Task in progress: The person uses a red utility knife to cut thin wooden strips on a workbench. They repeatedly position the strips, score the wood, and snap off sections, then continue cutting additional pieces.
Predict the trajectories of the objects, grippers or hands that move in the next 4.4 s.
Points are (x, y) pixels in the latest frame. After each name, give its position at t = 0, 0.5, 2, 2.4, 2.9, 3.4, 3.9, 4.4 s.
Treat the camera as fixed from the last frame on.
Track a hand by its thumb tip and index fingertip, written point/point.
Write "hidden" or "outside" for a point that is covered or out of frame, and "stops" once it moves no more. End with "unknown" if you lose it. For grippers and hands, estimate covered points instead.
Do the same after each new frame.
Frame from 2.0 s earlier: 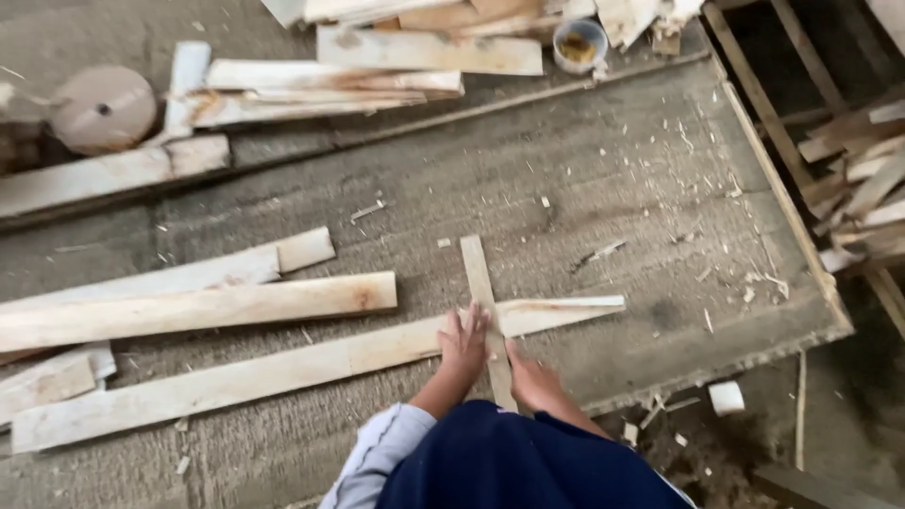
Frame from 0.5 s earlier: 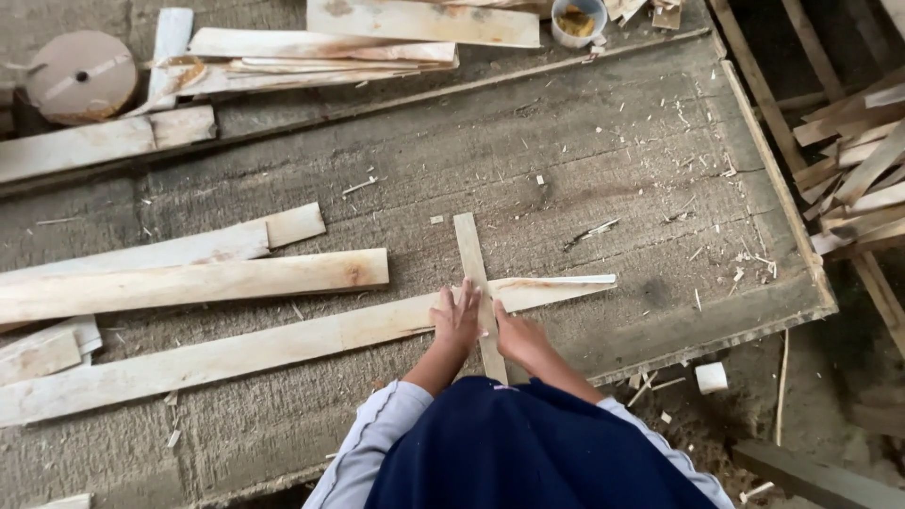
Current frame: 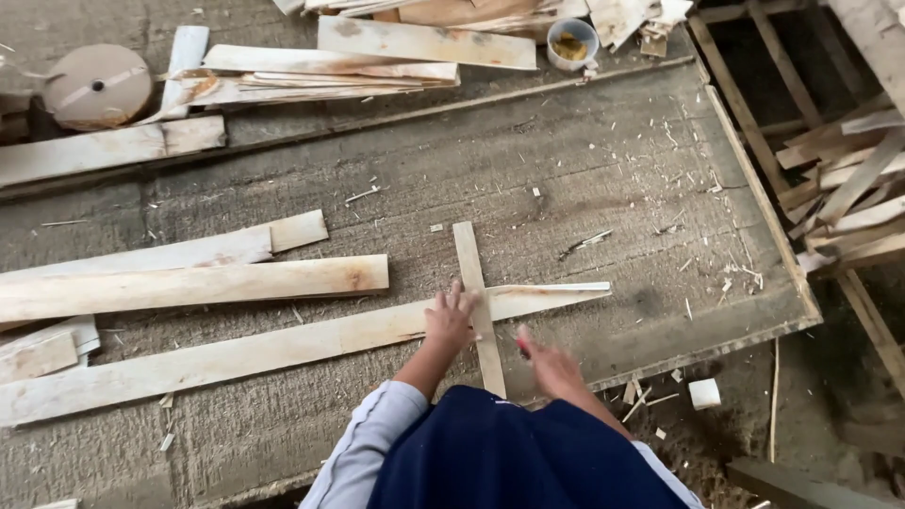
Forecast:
red utility knife: (525, 348) (569, 330) (569, 330) (569, 330) (569, 330) (569, 330) (572, 333) (511, 294)
narrow wooden straightedge: (479, 308) (479, 302) (495, 234) stops
long pale wood strip: (233, 355) (227, 359) (224, 368) (208, 389) (219, 385) (235, 385) (247, 383) (244, 385)
curled tapered wood piece: (546, 297) (546, 297) (567, 292) (531, 277) (525, 264) stops
left hand: (480, 337)/(474, 293) (462, 330)/(459, 299) (466, 300)/(452, 298) (444, 307)/(434, 301) (439, 324)/(440, 302) (427, 343)/(431, 313) (531, 358)/(546, 341) (466, 354)/(472, 339)
right hand: (530, 364)/(517, 334) (480, 332)/(488, 327) (484, 294)/(493, 287) (498, 290)/(478, 275) (532, 330)/(527, 321) (506, 313)/(503, 313) (562, 335)/(557, 331) (513, 299)/(509, 285)

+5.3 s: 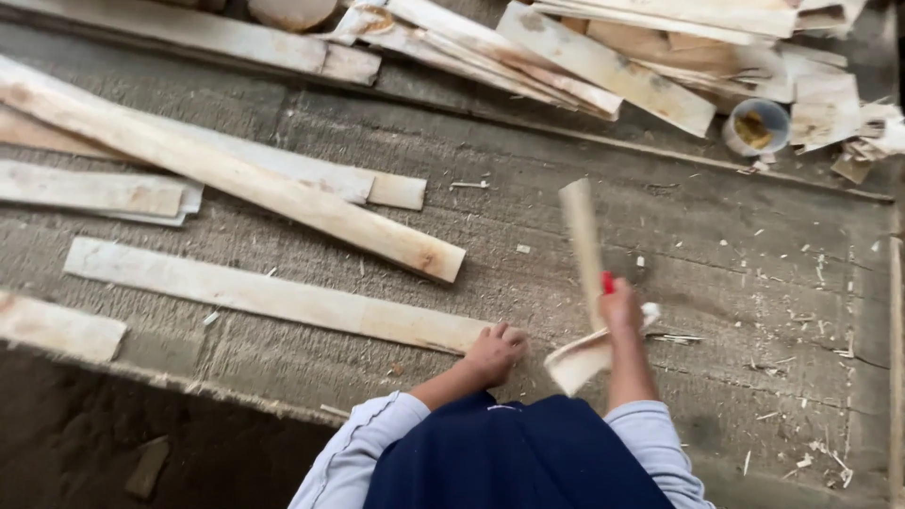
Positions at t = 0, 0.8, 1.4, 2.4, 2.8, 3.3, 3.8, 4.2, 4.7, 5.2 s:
red utility knife: (608, 286) (326, 326) (252, 298) (151, 297) (149, 297) (156, 319) (135, 315) (190, 322) (295, 333) (318, 325)
narrow wooden straightedge: (588, 262) (305, 352) (280, 340) (280, 340) (280, 340) (280, 340) (280, 340) (280, 340) (293, 340) (285, 319)
long pale wood strip: (290, 300) (287, 307) (213, 300) (207, 264) stops
curled tapered wood piece: (594, 353) (634, 313) stops
long wood strip with reddish streak: (59, 328) (59, 328) (59, 328) outside outside outside outside outside outside outside
left hand: (512, 363)/(522, 350) (310, 388)/(311, 385) (252, 366)/(251, 357) (91, 325)/(102, 308) (105, 324)/(120, 307) (108, 303)/(123, 291) (101, 314)/(110, 286) (133, 321)/(141, 303) (235, 322)/(240, 316) (238, 299)/(248, 281)
right hand: (609, 293)/(607, 288) (321, 347)/(325, 298) (254, 312)/(262, 300) (155, 312)/(168, 296) (148, 309)/(159, 302) (147, 328)/(166, 321) (127, 325)/(148, 313) (186, 325)/(203, 314) (300, 341)/(306, 329) (323, 330)/(325, 322)

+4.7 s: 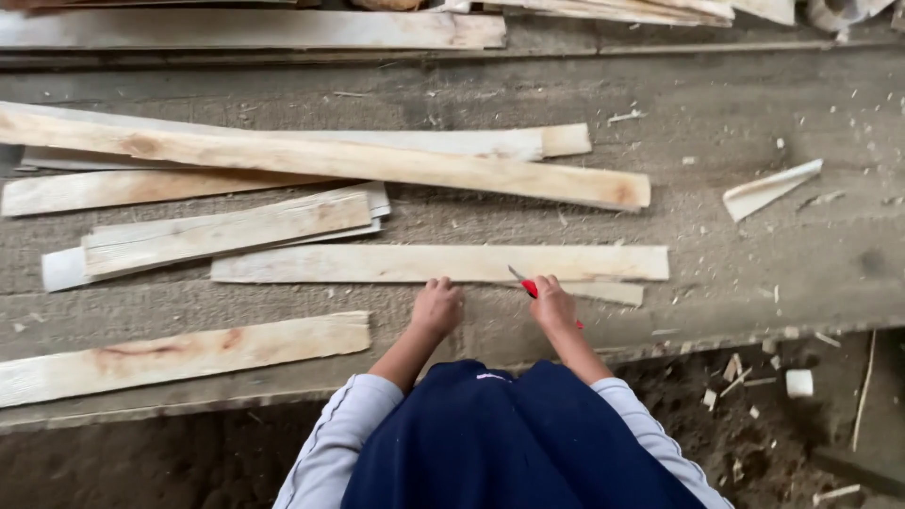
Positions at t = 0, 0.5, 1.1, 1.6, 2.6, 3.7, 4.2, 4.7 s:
red utility knife: (534, 291) (551, 278) (544, 279) (357, 337) (373, 347) (354, 342) (356, 388) (353, 419)
narrow wooden straightedge: (566, 288) (553, 272) (569, 310) (303, 301) (306, 284) (305, 284) (314, 283) (306, 282)
long wood strip with reddish streak: (134, 362) (134, 362) (51, 373) (6, 385) (21, 375) (13, 375) (21, 376) (11, 372)
left hand: (459, 306)/(459, 300) (463, 280)/(465, 261) (373, 312)/(379, 300) (336, 321)/(335, 317) (333, 353)/(328, 310) stops
right hand: (536, 298)/(535, 287) (553, 282)/(547, 275) (548, 294)/(544, 281) (335, 352)/(350, 327) (357, 354)/(368, 345) (335, 342)/(353, 340) (323, 338)/(346, 330) (325, 364)/(350, 351)

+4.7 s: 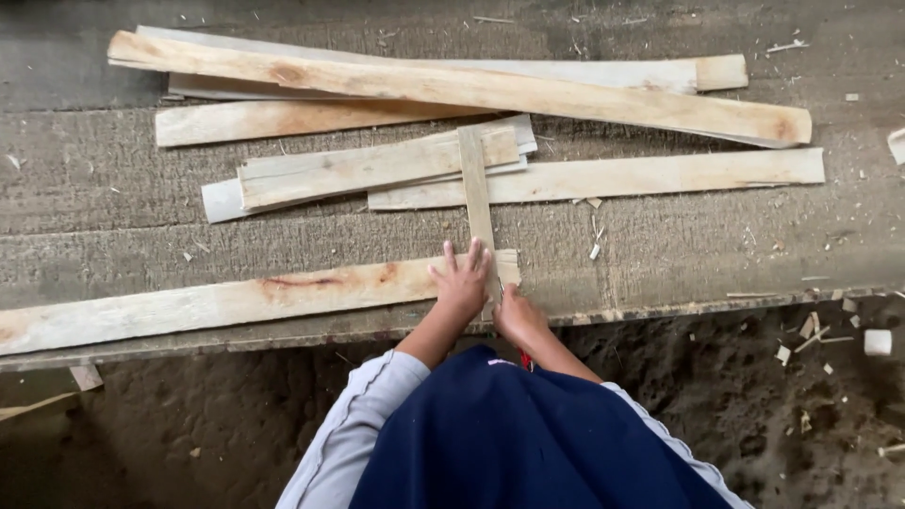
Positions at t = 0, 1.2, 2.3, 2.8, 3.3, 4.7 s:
red utility knife: (525, 356) (522, 323) hidden (519, 328) stops
right hand: (495, 304)/(511, 293) (500, 268)/(507, 263) (499, 315)/(508, 307) (500, 272)/(507, 268) (491, 272)/(499, 268) (493, 270)/(499, 268)

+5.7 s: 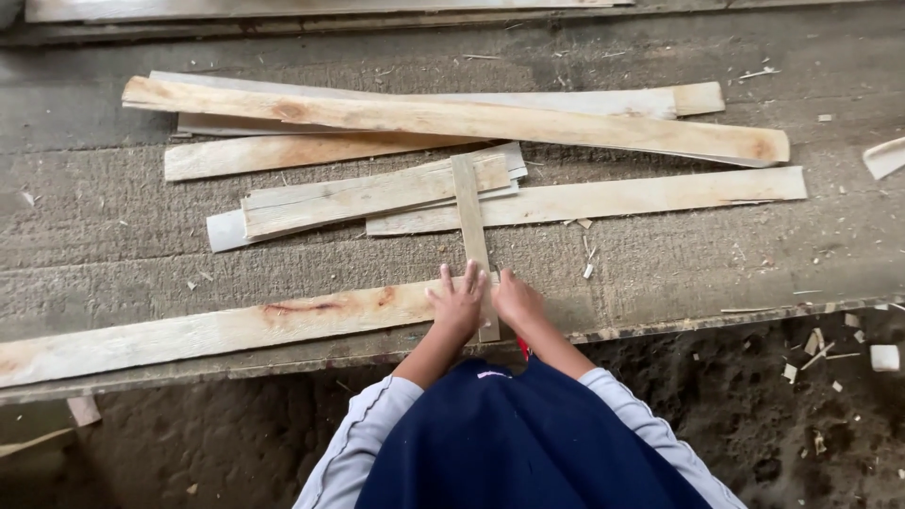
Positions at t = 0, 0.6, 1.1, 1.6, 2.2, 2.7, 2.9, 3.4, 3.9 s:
red utility knife: (522, 344) (520, 344) (531, 385) (515, 342) (517, 344) (523, 369) (541, 371) (570, 278) hidden
small square wood piece: hidden hidden hidden hidden hidden hidden (511, 278) (513, 260) (514, 243)
left hand: (486, 324)/(481, 276) (486, 324)/(483, 278) (485, 323)/(483, 275) (487, 324)/(482, 275) (488, 322)/(484, 275) (482, 320)/(482, 277) (488, 323)/(483, 274) (473, 313)/(475, 273) (462, 310)/(467, 284)
right hand: (493, 288)/(502, 282) (491, 293)/(499, 290) (503, 328)/(510, 322) (483, 275)/(499, 276) (487, 284)/(495, 287) (498, 308)/(501, 311) (512, 318)/(516, 315) (515, 286)/(497, 263) (515, 268)/(525, 238)

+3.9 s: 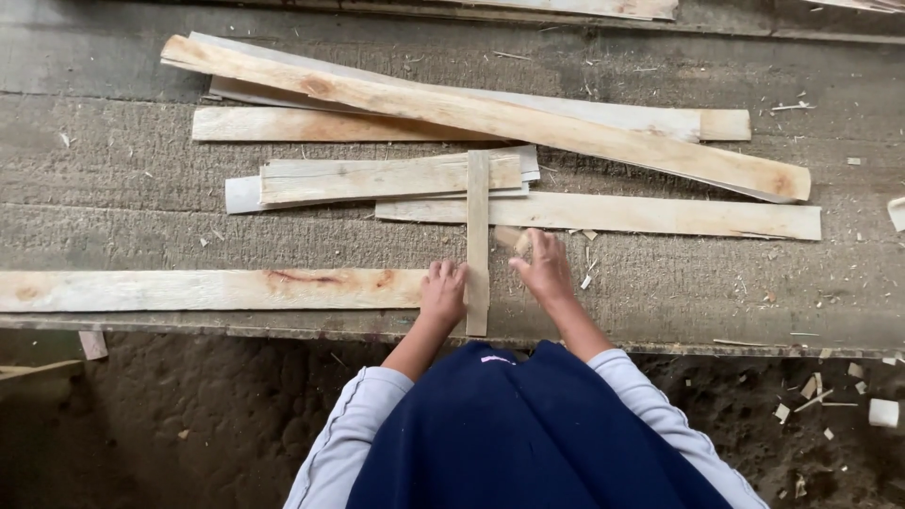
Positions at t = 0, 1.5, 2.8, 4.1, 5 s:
red utility knife: hidden (537, 279) (418, 302) (433, 304) (466, 331)
long wood strip with reddish streak: (240, 288) (239, 296) (187, 316) (188, 313) (184, 309)
left hand: (455, 299)/(464, 275) (456, 303)/(460, 282) (377, 320)/(385, 292) (378, 307)/(376, 300) (367, 309)/(360, 294)
right hand: (512, 265)/(526, 237) (541, 295)/(547, 279) (431, 320)/(433, 295) (428, 306)/(431, 293) (444, 329)/(436, 309)

